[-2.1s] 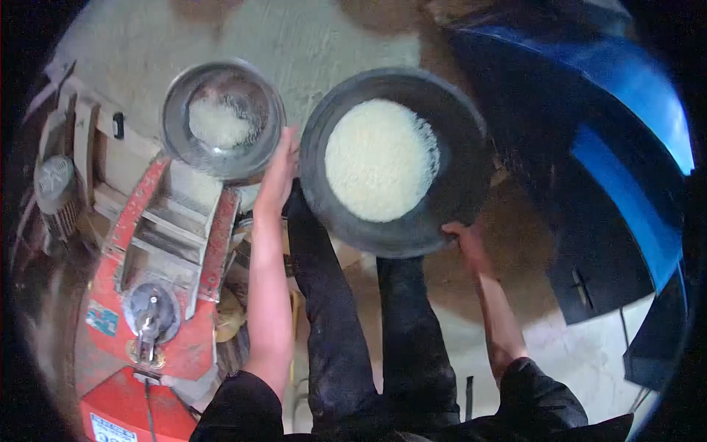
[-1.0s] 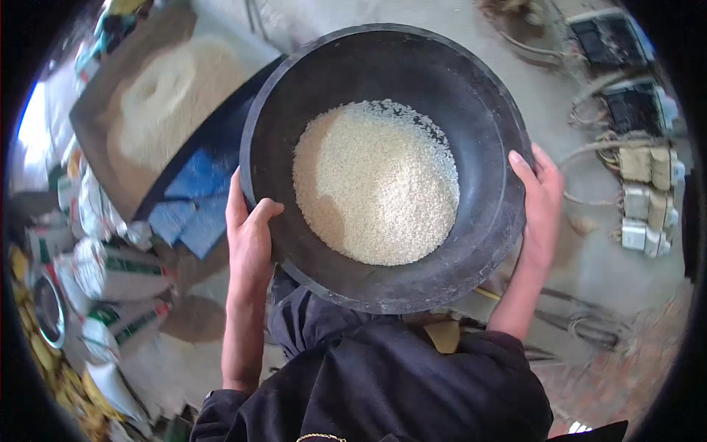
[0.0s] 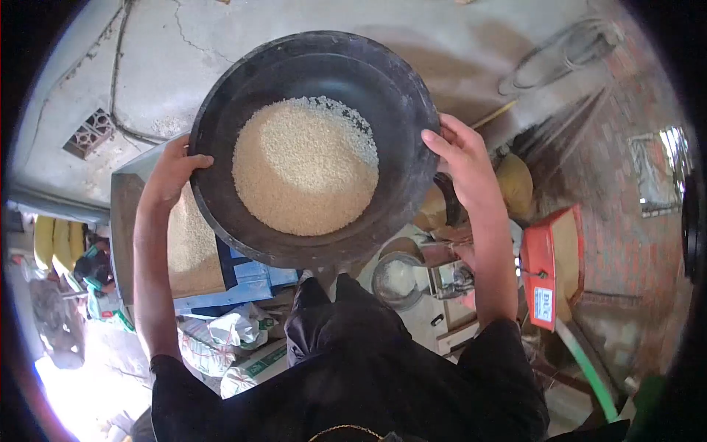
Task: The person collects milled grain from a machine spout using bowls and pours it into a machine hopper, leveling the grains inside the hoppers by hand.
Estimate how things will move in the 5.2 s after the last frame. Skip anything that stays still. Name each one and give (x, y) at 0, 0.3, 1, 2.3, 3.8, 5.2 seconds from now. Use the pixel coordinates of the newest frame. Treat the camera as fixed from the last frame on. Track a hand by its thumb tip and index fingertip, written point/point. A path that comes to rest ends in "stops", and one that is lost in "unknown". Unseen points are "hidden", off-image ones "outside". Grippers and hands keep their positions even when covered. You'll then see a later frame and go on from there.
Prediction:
black plastic basin: (315, 149) (262, 154) (94, 177) (63, 230) (393, 285) (401, 281)
stainless steel bowl: (399, 280) (399, 280) (399, 280) (399, 280) (399, 280) (360, 251)
left hand: (209, 158)/(213, 142) (158, 168)/(166, 148) (50, 241)/(44, 238) unknown
right hand: (427, 134)/(422, 121) (364, 168)/(365, 140) (151, 184)/(154, 155) (111, 179)/(115, 156) (386, 306)/(386, 305) (396, 277)/(389, 279)

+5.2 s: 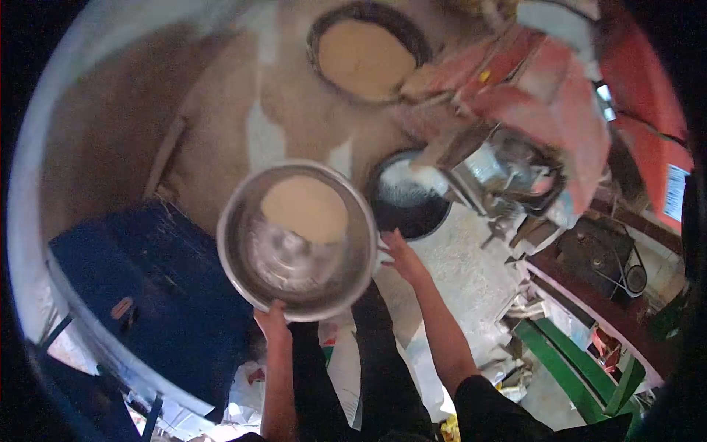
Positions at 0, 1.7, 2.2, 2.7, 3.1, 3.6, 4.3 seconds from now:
stainless steel bowl: (298, 240) hidden hidden hidden hidden (390, 379) (393, 200)

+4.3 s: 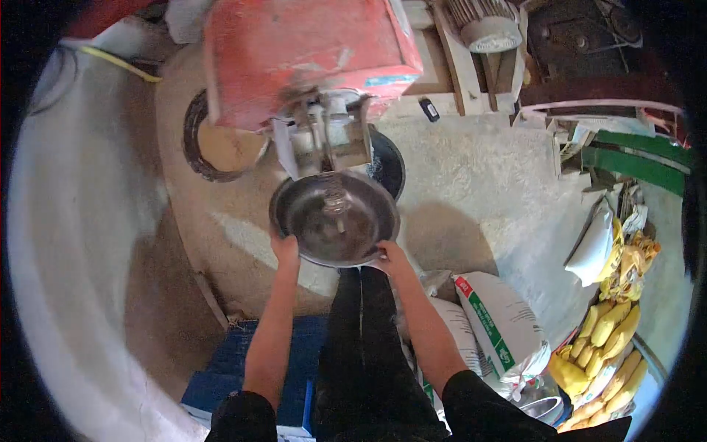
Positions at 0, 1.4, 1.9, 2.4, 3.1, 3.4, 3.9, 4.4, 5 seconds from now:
black plastic basin: (376, 168) (318, 243) (293, 279) (319, 332) outside outside outside outside hidden
stainless steel bowl: (334, 218) (356, 192) (357, 179) stops
left hand: (293, 234)/(279, 216) (305, 274)/(305, 273) (309, 315)/(309, 316) (334, 400)/(328, 392) outside outside unknown
right hand: (377, 256)/(377, 248) (385, 225)/(390, 221) (369, 223)/(372, 216) (394, 343)/(382, 327) outside unknown

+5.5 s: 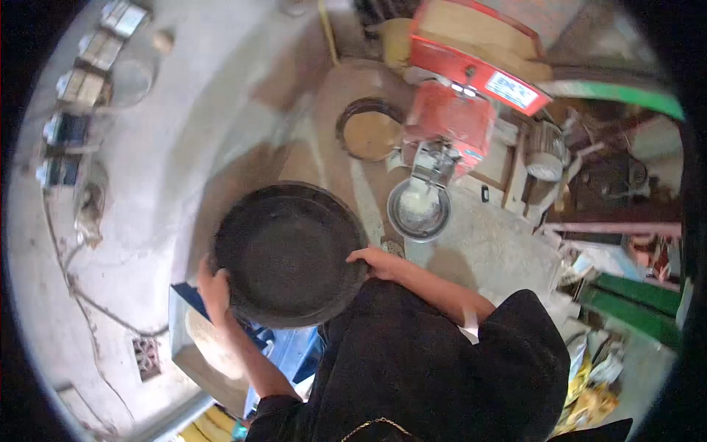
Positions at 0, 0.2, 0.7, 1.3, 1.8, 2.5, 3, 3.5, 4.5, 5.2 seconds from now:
black plastic basin: (289, 254) (343, 227) (367, 209) (346, 215) (315, 213) (312, 207) (320, 205) (325, 209) (312, 214) (318, 204)
left hand: (222, 275)/(209, 255) (276, 232)/(272, 215) (313, 217)/(310, 209) (308, 229)/(309, 230) (301, 226)/(305, 229) (293, 219)/(293, 220) (300, 217)/(296, 217) (309, 221)/(304, 219) (298, 222)/(301, 224) (303, 215)/(303, 218)
right hand: (349, 258)/(345, 257) (389, 240)/(385, 240) (411, 226)/(405, 225) (456, 262)/(455, 263) (435, 252)/(436, 251) (614, 286)/(616, 271) (474, 272)/(472, 261) outside (426, 299)/(422, 299) (445, 280)/(444, 281)

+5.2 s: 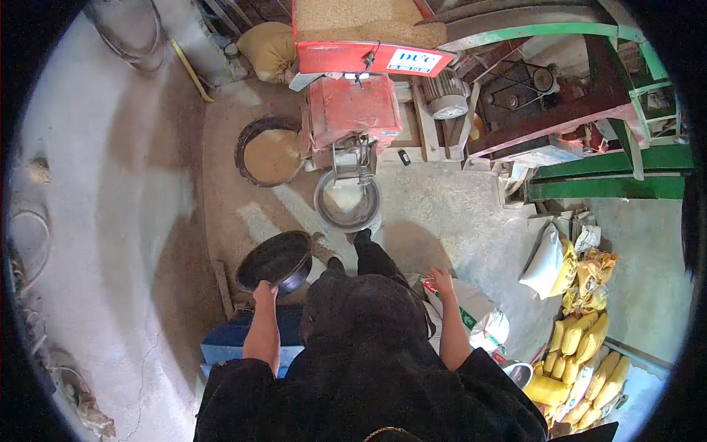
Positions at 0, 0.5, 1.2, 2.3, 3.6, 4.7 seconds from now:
black plastic basin: (275, 263) (320, 230) (347, 195) (352, 187) (344, 196) (344, 196)
stainless steel bowl: (347, 199) (347, 199) (347, 199) (402, 242) (415, 250) outside
left hand: (266, 280)/(267, 282) (312, 234)/(303, 236) (341, 205)/(337, 203) (348, 198)/(347, 197) (382, 242)/(377, 237) outside
right hand: (432, 268)/(430, 269) (398, 249)/(398, 249) (380, 221)/(381, 225) (414, 264)/(411, 265) (455, 283)/(455, 273) (338, 438)/(308, 420)

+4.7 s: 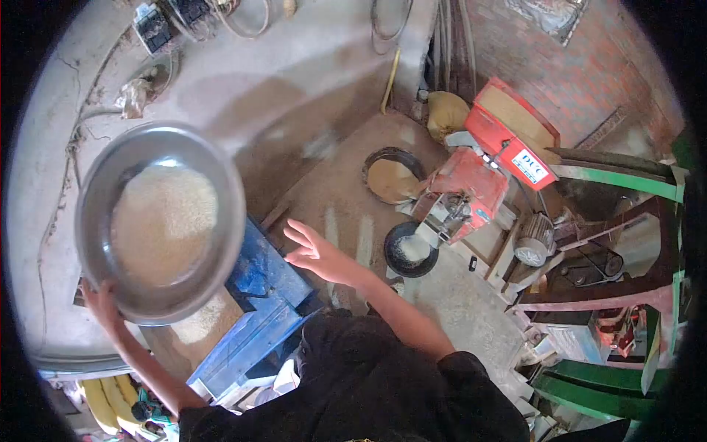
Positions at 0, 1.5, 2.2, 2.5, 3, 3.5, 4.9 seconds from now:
black plastic basin: (411, 250) (411, 250) (411, 250) (411, 250) (411, 250) (402, 248) (343, 234)
stainless steel bowl: (160, 223) (135, 242) (375, 199) (392, 216) (407, 237) (414, 251) (412, 238)
left hand: (106, 284)/(91, 268) (109, 317)/(90, 308) (331, 180)/(330, 169) (367, 202)/(360, 192) (393, 220)/(387, 215) (388, 242)/(383, 242) (339, 245)/(338, 245)
right hand: (296, 254)/(297, 223) (455, 269)/(452, 269) (436, 237)/(426, 243) (413, 246)/(410, 257) (401, 273)/(401, 273) (414, 275)/(416, 276) (407, 256)/(403, 260)

